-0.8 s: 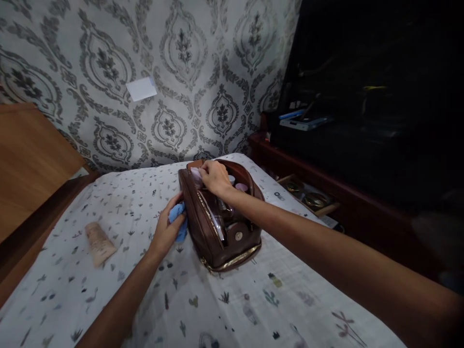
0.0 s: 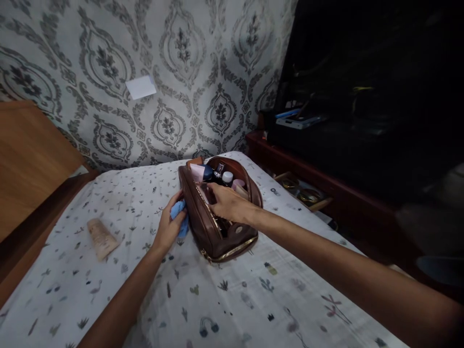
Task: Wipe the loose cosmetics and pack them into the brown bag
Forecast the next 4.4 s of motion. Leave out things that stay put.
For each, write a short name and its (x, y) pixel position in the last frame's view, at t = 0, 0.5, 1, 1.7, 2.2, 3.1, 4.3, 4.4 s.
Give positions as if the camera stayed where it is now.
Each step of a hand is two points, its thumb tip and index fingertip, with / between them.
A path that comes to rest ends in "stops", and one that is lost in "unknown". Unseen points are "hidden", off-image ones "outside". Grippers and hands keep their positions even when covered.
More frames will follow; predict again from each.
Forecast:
blue cloth: (180, 217) (182, 227) (121, 240) (111, 252) (154, 283) (122, 299) (123, 299) (133, 283)
beige cosmetic tube: (102, 239) (102, 239) (102, 239) (118, 255) (102, 303) (144, 285) (149, 290) (144, 298)
left hand: (187, 209)/(186, 190) (188, 226)/(185, 202) (123, 244)/(125, 227) (118, 268)/(122, 246) (158, 292)/(152, 257) (134, 311)/(130, 296) (134, 297)/(136, 284) (145, 284)/(151, 261)
right hand: (204, 207)/(202, 191) (236, 215)/(227, 214) unknown

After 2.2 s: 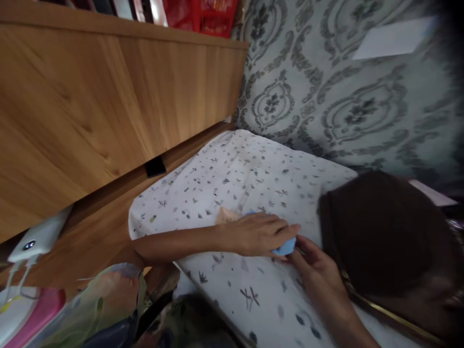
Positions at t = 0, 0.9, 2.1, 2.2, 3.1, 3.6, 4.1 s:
blue cloth: (285, 246) (255, 230) (267, 233) (286, 233) (242, 238) (241, 239) (236, 231)
beige cosmetic tube: (233, 217) (277, 239) (288, 249) (288, 251) (276, 245) (274, 246) (269, 243)
left hand: (287, 256)/(293, 227) (266, 247)/(257, 232) (283, 243)/(273, 232) (307, 246)/(300, 231) (248, 252)/(255, 236) (247, 243)/(256, 230) (242, 247)/(251, 233)
right hand: (284, 243)/(282, 235) (302, 252)/(296, 239) (319, 260)/(299, 246) (318, 269)/(301, 249) (314, 258)/(305, 242) (311, 259)/(306, 254) (311, 265)/(304, 229)

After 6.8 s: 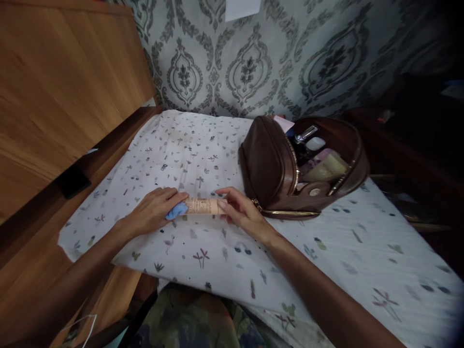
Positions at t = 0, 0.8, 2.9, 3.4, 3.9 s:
blue cloth: (177, 210) (180, 207) (178, 149) (246, 106) (295, 118)
beige cosmetic tube: (201, 206) (205, 203) (200, 180) (279, 171) (337, 151)
left hand: (173, 207)/(187, 197) (176, 201)/(190, 192) (170, 124)/(192, 131) (263, 80)/(264, 89) (290, 124)/(298, 120)
right hand: (218, 201)/(215, 195) (226, 191)/(216, 198) (214, 226)/(220, 211) (322, 217)/(289, 210) (353, 167)/(356, 177)

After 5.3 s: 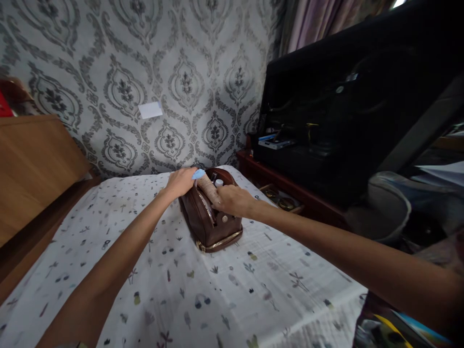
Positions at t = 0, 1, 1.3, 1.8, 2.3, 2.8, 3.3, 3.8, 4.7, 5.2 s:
blue cloth: (198, 174) (180, 186) (181, 185) (179, 204) (176, 209) (143, 236) (153, 234) stops
left hand: (198, 179)/(196, 174) (194, 173)/(192, 171) (192, 171)/(191, 169) (185, 193)/(186, 185) (180, 195)/(180, 186) (155, 216)/(149, 203) (164, 200)/(163, 196) (191, 171)/(193, 172) (194, 158)/(194, 157) (198, 178)/(209, 163)
right hand: (215, 203)/(218, 197) (219, 205)/(214, 193) (219, 200)/(212, 193) (226, 173)/(214, 181) (217, 178)/(213, 181) (210, 177)/(210, 173) (210, 179)/(207, 173) (212, 180)/(209, 171) (212, 179)/(209, 169) (212, 182)/(208, 177)

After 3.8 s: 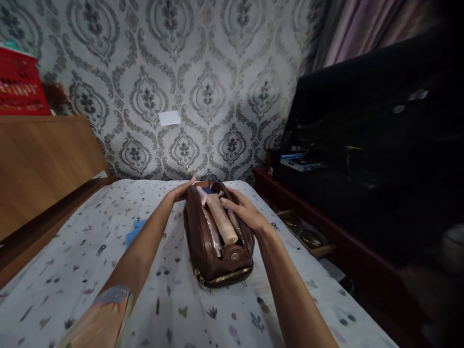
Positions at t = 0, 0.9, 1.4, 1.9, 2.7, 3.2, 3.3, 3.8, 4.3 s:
left hand: (200, 182)/(202, 184) (204, 170)/(205, 169) (206, 194)/(220, 179) (204, 211)/(233, 201) (193, 184)/(191, 183) unknown
right hand: (222, 199)/(219, 187) (222, 197)/(220, 185) (221, 201)/(217, 194) (236, 200)/(225, 198) (235, 217)/(234, 220) stops

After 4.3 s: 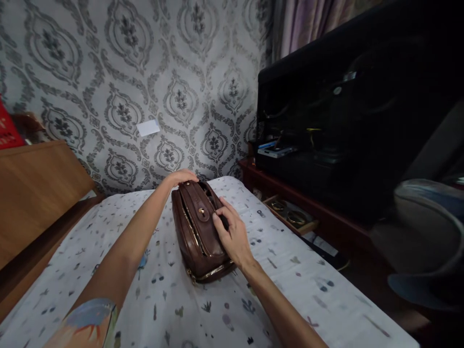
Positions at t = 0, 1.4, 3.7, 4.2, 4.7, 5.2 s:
left hand: (198, 177)/(197, 178) (183, 177)/(180, 174) (182, 186)/(180, 183) (185, 194)/(183, 200) (201, 176)/(197, 175) (208, 192)/(204, 193)
right hand: (214, 214)/(213, 219) (210, 223)/(209, 207) stops

